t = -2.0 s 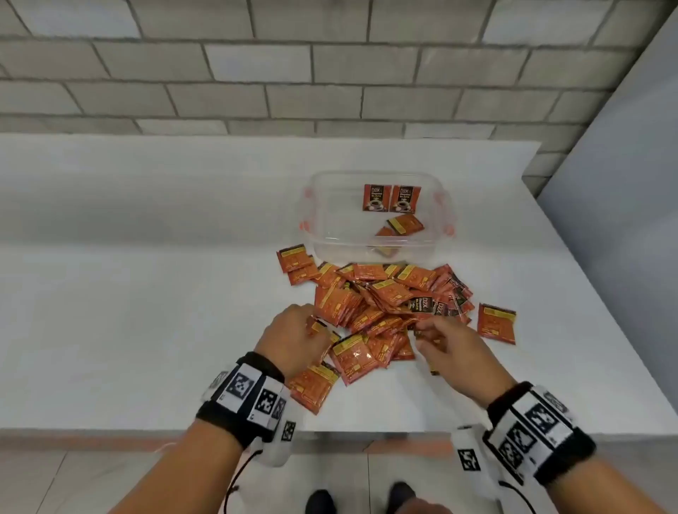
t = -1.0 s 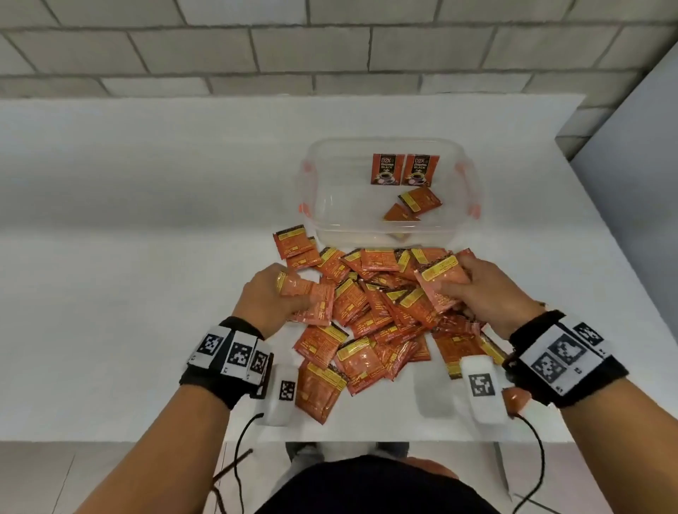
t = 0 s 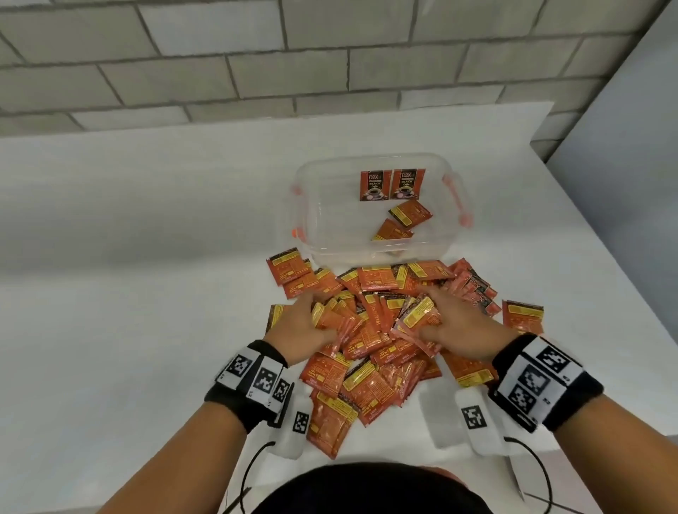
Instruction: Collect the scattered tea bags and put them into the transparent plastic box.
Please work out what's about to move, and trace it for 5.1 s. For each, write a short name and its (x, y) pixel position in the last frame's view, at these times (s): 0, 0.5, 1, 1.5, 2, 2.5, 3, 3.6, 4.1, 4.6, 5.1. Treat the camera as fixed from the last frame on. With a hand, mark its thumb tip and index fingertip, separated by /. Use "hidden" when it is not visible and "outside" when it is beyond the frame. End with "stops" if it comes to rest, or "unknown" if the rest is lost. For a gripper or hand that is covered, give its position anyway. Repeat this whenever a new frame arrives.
bunch of orange tea bags: (333, 321) (335, 317) (314, 295) (352, 216) (348, 232) stops
bunch of orange tea bags: (417, 321) (408, 320) (411, 320) (419, 212) (398, 229) stops
bunch of orange tea bags: hidden hidden hidden (285, 329) (285, 329) (285, 329) (282, 336) (283, 330) (370, 322) (400, 317) (399, 308)
bunch of orange tea bags: hidden hidden hidden hidden hidden (414, 282) (417, 283) (528, 296) (524, 323) (534, 387) (534, 372)
left hand: (336, 333)/(332, 300) (340, 330)/(323, 291) (322, 303)/(315, 280) (355, 219)/(342, 194) (349, 195)/(333, 182) (297, 306)/(268, 295) (304, 324)/(274, 299) (310, 324)/(287, 291) (387, 344)/(388, 291) (403, 328)/(385, 293) (402, 299)/(393, 277)
right hand: (412, 331)/(414, 284) (403, 339)/(392, 285) (405, 333)/(399, 291) (427, 199)/(432, 187) (428, 199)/(438, 182) (422, 272)/(426, 267) (410, 291)/(428, 258) (515, 298)/(532, 284) (516, 332)/(533, 305) (519, 399)/(525, 360) (522, 382)/(528, 356)

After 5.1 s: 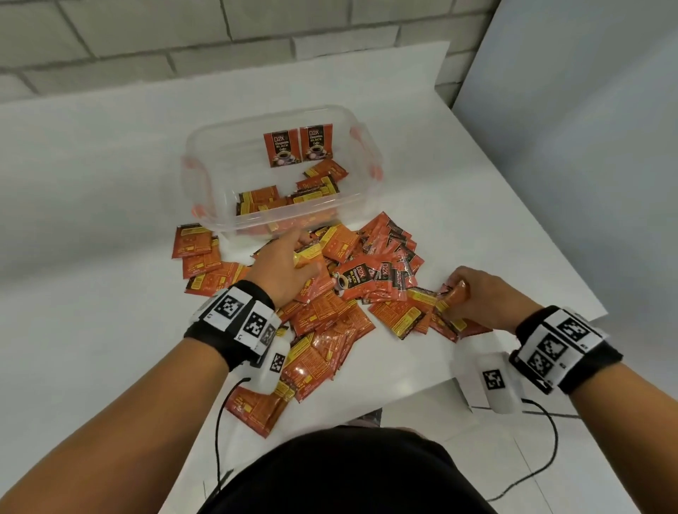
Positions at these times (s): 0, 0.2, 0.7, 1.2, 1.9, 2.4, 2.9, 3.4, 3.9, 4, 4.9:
bunch of orange tea bags: (312, 271) (306, 269) (261, 177) hidden hidden hidden hidden hidden hidden hidden hidden
bunch of orange tea bags: (453, 305) (463, 283) (310, 170) hidden hidden hidden hidden hidden hidden hidden hidden
bunch of orange tea bags: hidden hidden hidden hidden hidden (279, 255) (274, 302) (279, 300) (280, 304) (280, 304) (263, 288)
bunch of orange tea bags: hidden hidden hidden (353, 276) (359, 260) (370, 217) (326, 244) (325, 231) (362, 256) (362, 257) (349, 254)
left hand: (323, 262)/(311, 241) (305, 248)/(299, 231) (256, 167)/(242, 155) (271, 201)/(267, 203) (301, 253)/(277, 258) (269, 246)/(265, 255) (284, 294)/(269, 283) (290, 314)/(277, 281) (291, 313)/(274, 267) (291, 312)/(274, 271) (268, 291)/(253, 269)
right hand: (444, 317)/(447, 292) (459, 278)/(458, 261) (303, 164)/(309, 127) (341, 194)/(345, 186) (352, 269)/(360, 237) (367, 220)/(369, 202) (316, 259)/(344, 223) (323, 246)/(327, 218) (362, 269)/(359, 225) (362, 268)/(360, 220) (352, 268)/(360, 218)

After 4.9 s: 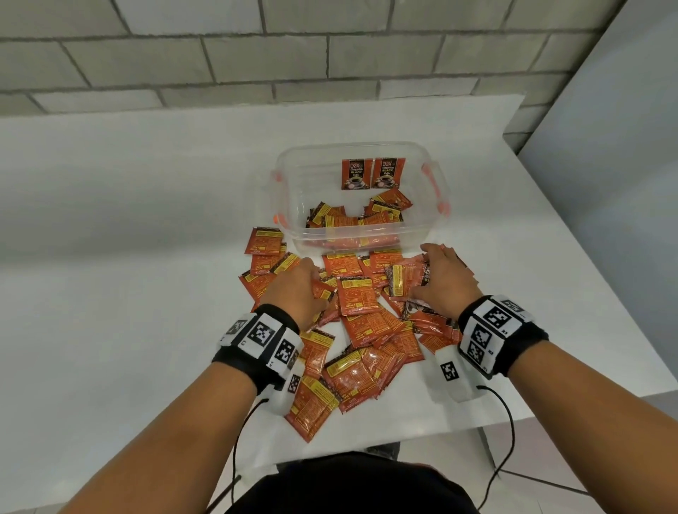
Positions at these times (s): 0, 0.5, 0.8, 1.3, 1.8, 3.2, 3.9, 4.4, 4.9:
bunch of orange tea bags: (324, 297) (352, 292) (357, 288) (334, 259) (332, 202) hidden hidden hidden hidden
bunch of orange tea bags: (408, 279) (412, 274) (409, 270) (399, 189) (365, 193) hidden hidden hidden hidden
bunch of orange tea bags: hidden hidden hidden hidden hidden (248, 301) (268, 278) (265, 257) (285, 260)
bunch of orange tea bags: hidden hidden hidden hidden hidden (328, 276) (294, 279) (328, 275) (325, 283)
left hand: (328, 300)/(318, 278) (354, 308)/(353, 276) (350, 304)/(345, 266) (328, 250)/(326, 233) (329, 195)/(321, 193) (251, 311)/(239, 269) (272, 280)/(268, 262) (271, 254)/(256, 240) (288, 260)/(261, 239)
right hand: (408, 293)/(422, 247) (406, 279)/(418, 267) (403, 277)/(417, 265) (399, 182)/(407, 169) (369, 185)/(377, 184) (329, 276)/(330, 266) (296, 295)/(303, 264) (325, 290)/(331, 250) (321, 299)/(327, 267)

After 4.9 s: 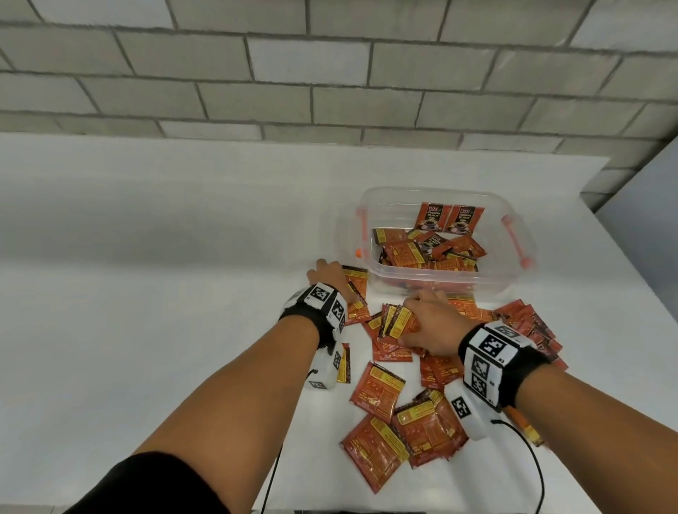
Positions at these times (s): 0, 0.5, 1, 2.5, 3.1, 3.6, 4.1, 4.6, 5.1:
bunch of orange tea bags: (355, 294) (355, 294) (350, 307) hidden hidden hidden hidden hidden hidden
bunch of orange tea bags: (398, 323) (398, 322) (416, 312) hidden hidden hidden hidden hidden hidden
bunch of orange tea bags: (343, 364) (343, 364) (343, 364) (343, 364) (339, 364) (370, 330) (390, 324) (376, 321) (388, 339)
bunch of orange tea bags: hidden hidden hidden (451, 365) (448, 366) (449, 363) (459, 350) (469, 339) (441, 324)
left hand: (360, 294)/(334, 269) (355, 298)/(336, 273) (352, 316)/(341, 286) (365, 267)/(358, 265) (345, 368)/(342, 333) (376, 328)/(366, 314) (390, 328)/(372, 308) (383, 318)/(377, 298) (388, 351)/(382, 318)
right hand: (395, 339)/(400, 307) (397, 338)/(397, 296) (412, 326)/(424, 286) (470, 274)/(470, 267) (448, 378)/(431, 339) (447, 379)/(429, 323) (457, 367)/(452, 324) (464, 340)/(465, 311) (441, 343)/(448, 298)

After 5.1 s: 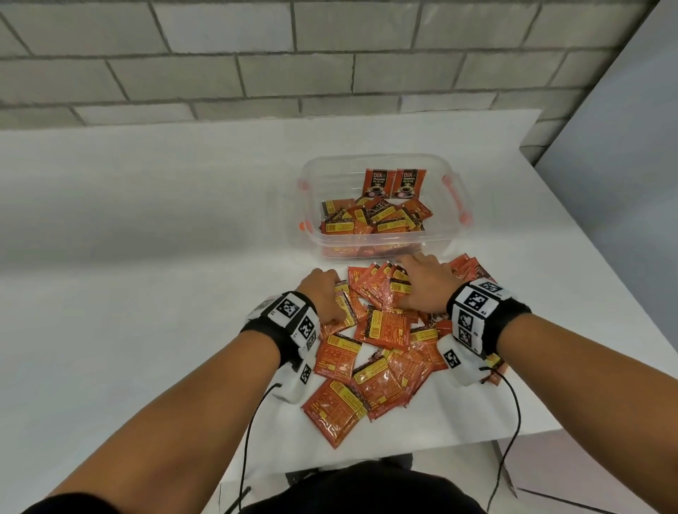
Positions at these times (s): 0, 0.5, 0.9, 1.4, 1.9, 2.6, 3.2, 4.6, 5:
bunch of orange tea bags: (343, 306) (329, 287) (320, 195) (349, 221) (341, 221) (341, 221) (341, 221) hidden hidden
bunch of orange tea bags: (390, 285) (394, 276) (404, 204) (385, 206) hidden hidden hidden hidden hidden
bunch of orange tea bags: hidden hidden (374, 280) (374, 280) (374, 280) (361, 284) (344, 292) (341, 351) (357, 347)
bunch of orange tea bags: hidden hidden hidden hidden hidden (410, 271) (392, 318) (411, 287) (431, 332)
left hand: (343, 318)/(336, 287) (324, 290)/(321, 274) (312, 195)/(310, 177) (345, 189)/(324, 174) (360, 264)/(363, 273) (354, 295)/(345, 277) (353, 305)/(337, 266) (343, 364)/(345, 331) (366, 363)/(370, 324)
right hand: (392, 303)/(397, 260) (401, 286)/(400, 258) (417, 206)/(410, 197) (388, 191)/(397, 192) (383, 280)/(392, 280) (406, 271)/(404, 246) (389, 341)/(390, 297) (406, 302)/(417, 280) (427, 356)/(418, 314)

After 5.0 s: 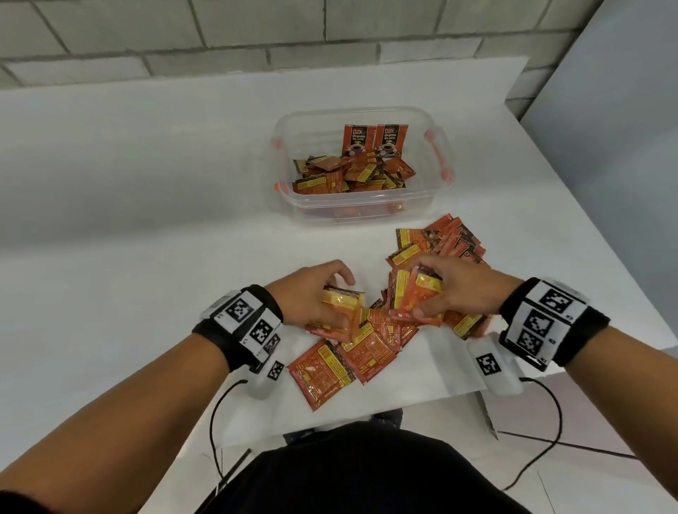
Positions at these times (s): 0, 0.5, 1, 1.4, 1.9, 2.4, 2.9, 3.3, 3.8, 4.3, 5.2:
bunch of orange tea bags: (340, 313) (366, 329) (361, 298) (359, 302) (354, 291) (330, 161) (348, 166) hidden hidden hidden hidden
bunch of orange tea bags: (414, 294) (396, 309) (403, 272) (407, 257) (413, 241) (398, 148) (369, 169) hidden hidden hidden hidden
bunch of orange tea bags: hidden hidden hidden hidden (388, 289) (388, 289) (388, 289) (388, 289) (398, 289) (401, 289) (399, 280)
bunch of orange and black tea bags: hidden hidden hidden hidden hidden hidden hidden (430, 254) (437, 257) (436, 252) (454, 282)
left hand: (350, 327)/(353, 289) (370, 347)/(365, 309) (356, 306)/(351, 277) (357, 316)/(365, 270) (354, 301)/(349, 273) (324, 153)/(318, 143) (335, 172)/(320, 161) (376, 200)/(368, 201) (401, 297)/(384, 259) (401, 296)/(404, 263) (394, 292)/(389, 256)
right hand: (410, 317)/(401, 276) (392, 333)/(402, 316) (390, 293)/(412, 254) (398, 271)/(429, 235) (396, 248)/(420, 229) (400, 150)/(395, 141) (371, 173)/(384, 163) (450, 185)/(453, 184) (427, 270)/(436, 235) (424, 267)/(425, 228) (441, 299)/(451, 261)

